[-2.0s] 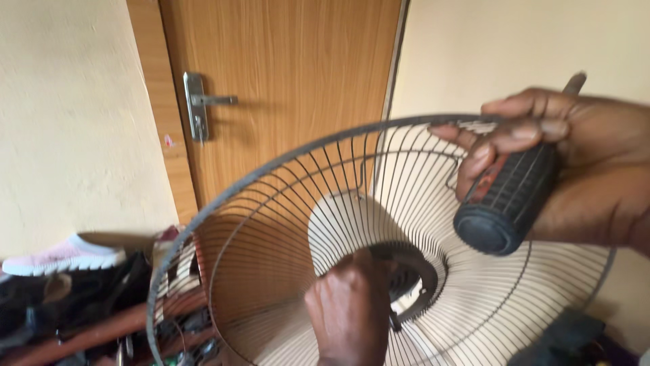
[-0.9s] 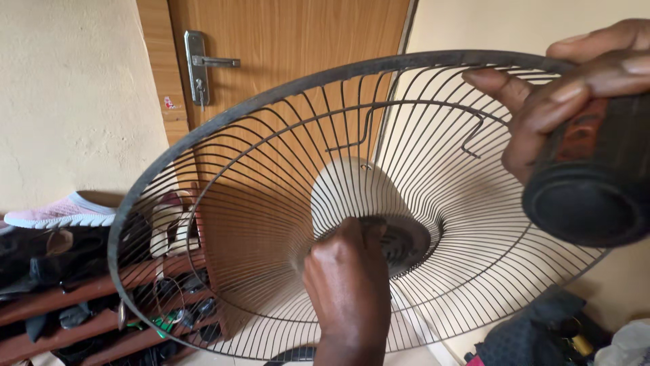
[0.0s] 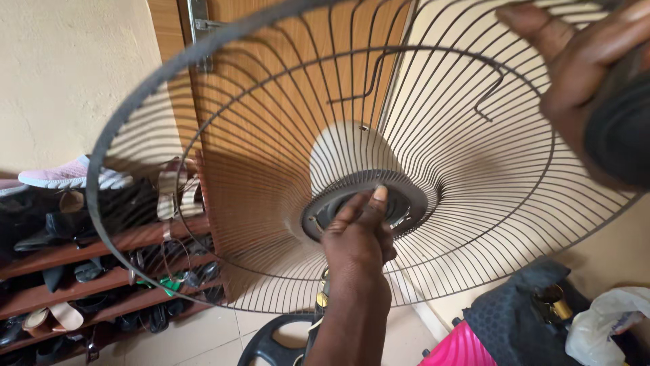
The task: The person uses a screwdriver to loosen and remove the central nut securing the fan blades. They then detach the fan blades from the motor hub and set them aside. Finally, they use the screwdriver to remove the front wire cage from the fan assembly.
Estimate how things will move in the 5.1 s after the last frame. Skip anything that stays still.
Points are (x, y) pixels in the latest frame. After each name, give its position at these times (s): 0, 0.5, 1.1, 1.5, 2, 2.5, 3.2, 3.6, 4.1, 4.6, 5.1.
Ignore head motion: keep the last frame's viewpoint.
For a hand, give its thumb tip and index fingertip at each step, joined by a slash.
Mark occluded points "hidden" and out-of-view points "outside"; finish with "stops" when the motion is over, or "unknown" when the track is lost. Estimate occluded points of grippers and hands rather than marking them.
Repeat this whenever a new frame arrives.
black and red screwdriver: (620, 127) (622, 112) (525, 346) (511, 317) (547, 321) (546, 324) (499, 319) (484, 324) (477, 310) stops
left hand: (383, 189)/(383, 191) (388, 183)/(389, 188) (383, 181)/(387, 183) (380, 183)/(384, 185) (374, 182)/(380, 185) (374, 182)/(379, 185) (381, 180)/(387, 186) (372, 183)/(390, 180) (354, 182)/(387, 177) (351, 179)/(379, 176) (352, 180)/(380, 176)
right hand: (533, 30)/(617, 30) (593, 176)/(545, 211) (509, 351)/(486, 330) (506, 323)/(474, 296) (545, 324)/(504, 300) (546, 330)/(505, 302) (501, 330)/(501, 304) (476, 320)/(479, 306) (465, 298)/(466, 293) stops

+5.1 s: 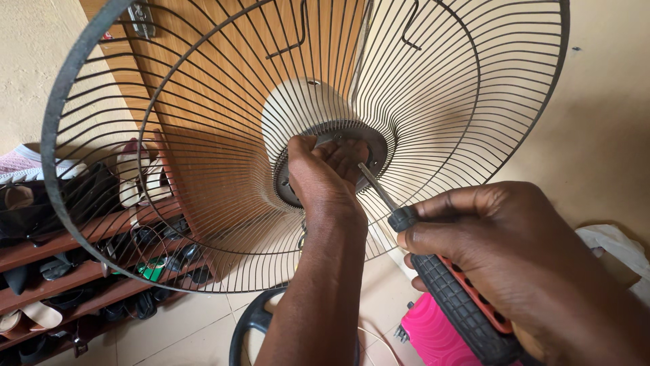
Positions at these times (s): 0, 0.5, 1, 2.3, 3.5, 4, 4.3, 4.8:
black and red screwdriver: (427, 254) (423, 252) (431, 253) (427, 251) (425, 249) (418, 220) stops
left hand: (304, 140)/(336, 135) (305, 137)/(338, 133) (315, 139)/(337, 137) (318, 145)/(332, 141) (319, 149)/(328, 152) (321, 127)/(332, 126) (322, 128)/(334, 127) (303, 127)/(333, 127)
right hand: (414, 239)/(419, 233) (413, 228)/(413, 235) (419, 230)/(424, 239) (446, 264)/(444, 233) (433, 287)/(448, 275) (436, 251)/(457, 283) (428, 247)/(452, 265) (425, 269)/(459, 250)

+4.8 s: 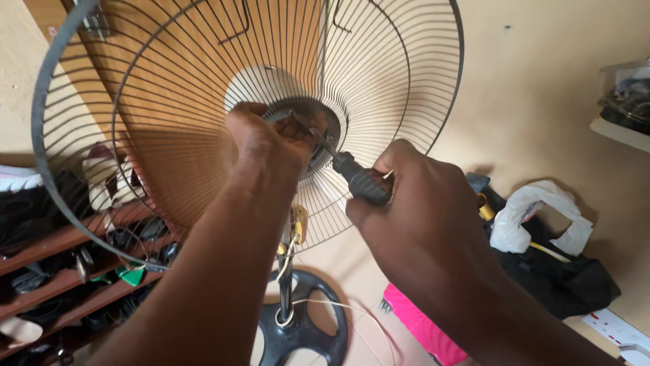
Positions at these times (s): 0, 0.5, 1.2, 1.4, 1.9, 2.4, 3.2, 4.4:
black and red screwdriver: (352, 173) (356, 168) (355, 167) (356, 165) (355, 166) (369, 168) (374, 169) (380, 171)
left hand: (256, 110)/(284, 109) (254, 107)/(287, 108) (256, 108)/(291, 107) (256, 109)/(291, 109) (256, 108)/(295, 109) (257, 108)/(291, 113) (238, 102)/(287, 128) (241, 109)/(288, 129)
right hand: (359, 208)/(385, 191) (361, 202)/(384, 180) (340, 194)/(368, 172) (367, 195)/(383, 191) (346, 200)/(377, 169) (378, 149)/(366, 165) (383, 154)/(376, 169) (384, 156)/(375, 171)

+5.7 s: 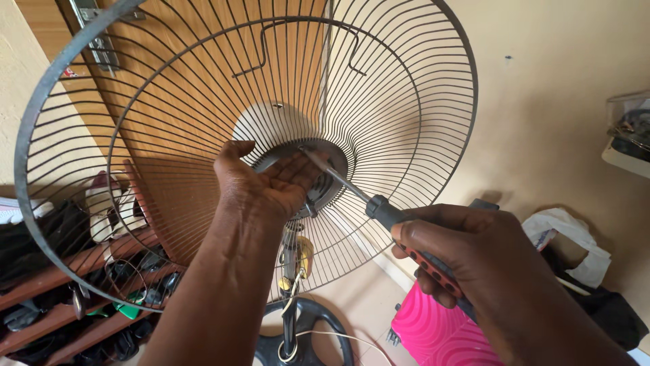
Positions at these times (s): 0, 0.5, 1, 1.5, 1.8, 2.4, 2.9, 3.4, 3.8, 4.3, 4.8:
black and red screwdriver: (394, 221) (397, 212) (394, 209) (395, 216) (389, 219) (388, 211) (382, 219) (381, 225) (378, 222) (386, 214) (385, 219)
right hand: (406, 235)/(411, 248) (409, 225)/(413, 237) (409, 220)/(412, 231) (411, 196)/(386, 214) (391, 233)/(392, 228) (393, 236)/(399, 235) (379, 236)/(382, 231) (380, 232)/(390, 247) (388, 249)/(390, 232) (384, 245)/(393, 239) (383, 230)/(390, 241)

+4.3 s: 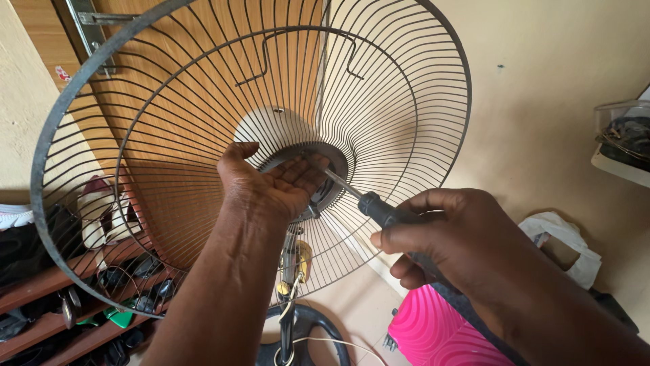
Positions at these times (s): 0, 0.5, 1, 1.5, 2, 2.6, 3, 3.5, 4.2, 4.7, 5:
round wire fan cage: (274, 158) (276, 155) (274, 156) (275, 155) (282, 157) (286, 167) (291, 152) (299, 196) (303, 189) (303, 179) (298, 179)
black and red screwdriver: (384, 215) (384, 219) (386, 221) (387, 222) (387, 218) (391, 227) (392, 217) (382, 243) (363, 249) (362, 242) (365, 242)
left hand: (253, 144)/(299, 159) (253, 140)/(302, 156) (251, 150)/(298, 158) (254, 139)/(300, 153) (233, 118)/(296, 165) (216, 48)/outside (227, 32)/(209, 4) (237, 40)/(215, 2) (257, 26)/outside (253, 28)/outside (251, 25)/outside
right hand: (382, 245)/(392, 239) (382, 230)/(389, 241) (388, 207)/(380, 232) (401, 202)/(391, 224) (383, 230)/(391, 248) (389, 230)/(391, 247) (390, 231)/(393, 246) (376, 242)/(375, 260) (356, 255)/(366, 263) (354, 270)/(367, 268) (361, 253)/(370, 288)

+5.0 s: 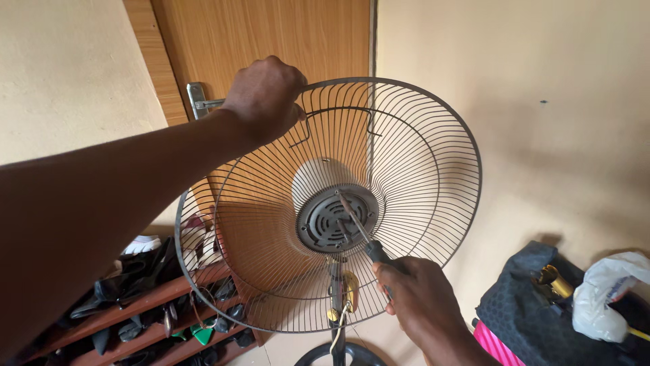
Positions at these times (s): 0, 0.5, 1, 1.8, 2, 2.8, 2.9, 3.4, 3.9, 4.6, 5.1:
round wire fan cage: (331, 208) (329, 211) (331, 209) (329, 208) (329, 208) (331, 206) (332, 206) (329, 193) (332, 208) stops
black and red screwdriver: (379, 256) (378, 255) (377, 250) (377, 246) (376, 245) (375, 241) (374, 244) (370, 230) (377, 239) (375, 235) (377, 232)
right hand: (374, 264)/(384, 293) (373, 268)/(387, 280) (358, 274)/(390, 265) (378, 258)/(393, 287) (362, 279)/(396, 261) (363, 274)/(399, 251) (364, 286)/(399, 245) (369, 254)/(397, 259) (384, 252)/(404, 268) (379, 251)/(406, 271) (385, 259)/(409, 250)

